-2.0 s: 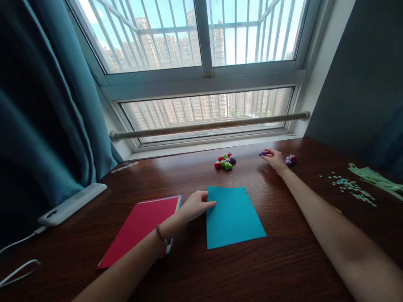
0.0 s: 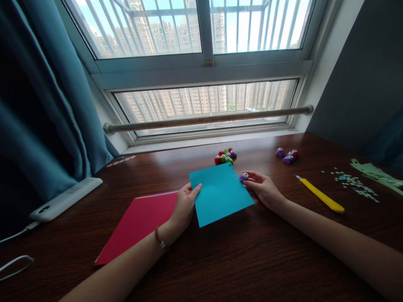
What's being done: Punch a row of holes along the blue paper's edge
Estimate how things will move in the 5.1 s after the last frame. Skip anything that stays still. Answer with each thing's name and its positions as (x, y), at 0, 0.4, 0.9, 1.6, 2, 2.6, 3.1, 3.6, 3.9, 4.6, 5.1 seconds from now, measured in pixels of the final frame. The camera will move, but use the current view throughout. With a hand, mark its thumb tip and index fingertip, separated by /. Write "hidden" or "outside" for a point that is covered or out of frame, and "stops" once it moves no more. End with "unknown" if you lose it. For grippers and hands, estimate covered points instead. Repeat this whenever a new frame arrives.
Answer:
blue paper sheet: (220, 193) (218, 192) (218, 194) (219, 194) (219, 194) (228, 203) stops
purple craft punch: (244, 177) (243, 179) (242, 179) (241, 181) (240, 183) (247, 193) (247, 193) (248, 193) stops
left hand: (204, 185)/(204, 181) (203, 184)/(203, 181) (204, 184)/(203, 182) (205, 185)/(205, 182) (204, 184)/(204, 180) (214, 194)/(215, 190) (210, 193)/(198, 176) (224, 210)/(222, 195) stops
right hand: (245, 182)/(243, 173) (245, 185)/(243, 175) (245, 183)/(242, 174) (243, 186)/(240, 177) (243, 189)/(238, 178) (250, 197)/(245, 191) (253, 198)/(244, 187) (254, 195)/(248, 190) (257, 202)/(251, 195) (255, 198)/(252, 192) (254, 199)/(249, 192)

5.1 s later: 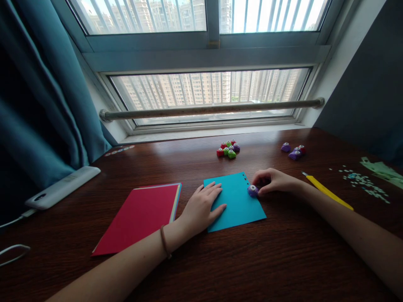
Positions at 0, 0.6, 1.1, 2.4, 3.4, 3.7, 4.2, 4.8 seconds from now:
purple craft punch: (253, 191) (253, 191) (253, 191) hidden (261, 185) (264, 166) (277, 158) (280, 148)
right hand: (258, 195)/(252, 187) (259, 196)/(251, 188) (249, 173)/(245, 172) (247, 186)/(243, 178) (266, 191)/(260, 184) (265, 167)/(262, 167) (275, 160)/(279, 158) (278, 156)/(279, 151)

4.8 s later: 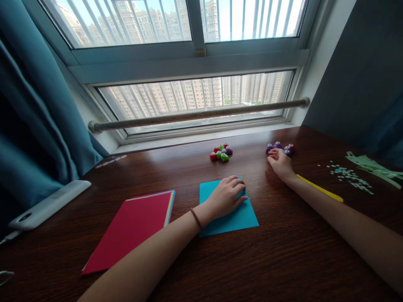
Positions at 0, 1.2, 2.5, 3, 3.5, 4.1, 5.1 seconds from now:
green craft punch: (224, 157) (224, 157) (224, 157) (224, 157) (224, 157) (224, 157) (251, 175)
left hand: (248, 199)/(247, 190) (240, 194)/(243, 188) (240, 194)/(243, 188) (240, 194)/(243, 188) (240, 194)/(244, 188) (235, 185)/(233, 180) (208, 196)/(201, 189)
right hand: (268, 156)/(269, 151) (250, 186)/(251, 186) (277, 161)/(278, 162) unknown

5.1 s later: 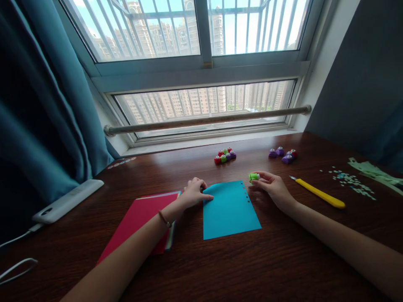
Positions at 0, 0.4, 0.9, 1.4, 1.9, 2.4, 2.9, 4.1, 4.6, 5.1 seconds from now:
blue paper sheet: (229, 208) (218, 199) (219, 195) (218, 194) (218, 193) (218, 193) (221, 196) (223, 202) stops
green craft punch: (254, 178) (253, 177) (249, 184) (247, 185) (245, 187) (244, 190) (243, 192) (244, 194) stops
left hand: (213, 197)/(206, 191) (206, 178)/(204, 178) (204, 177)/(201, 177) (203, 176)/(200, 176) (203, 176)/(200, 176) (202, 176)/(198, 177) (205, 178)/(200, 181) (226, 210)/(227, 190) (226, 209)/(225, 188) unknown
right hand: (253, 183)/(252, 174) (253, 184)/(252, 175) (249, 192)/(248, 183) (248, 192)/(247, 183) (248, 194)/(244, 184) (248, 196)/(242, 186) (247, 197)/(241, 187) (245, 199)/(241, 191) stops

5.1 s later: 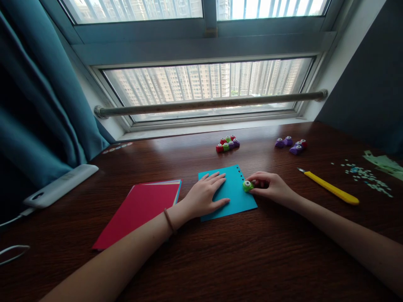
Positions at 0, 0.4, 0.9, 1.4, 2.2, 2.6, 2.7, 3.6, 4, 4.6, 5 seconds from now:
right hand: (249, 191)/(246, 183) (249, 192)/(247, 184) (250, 192)/(246, 184) (250, 193)/(246, 182) (261, 169)/(261, 177) stops

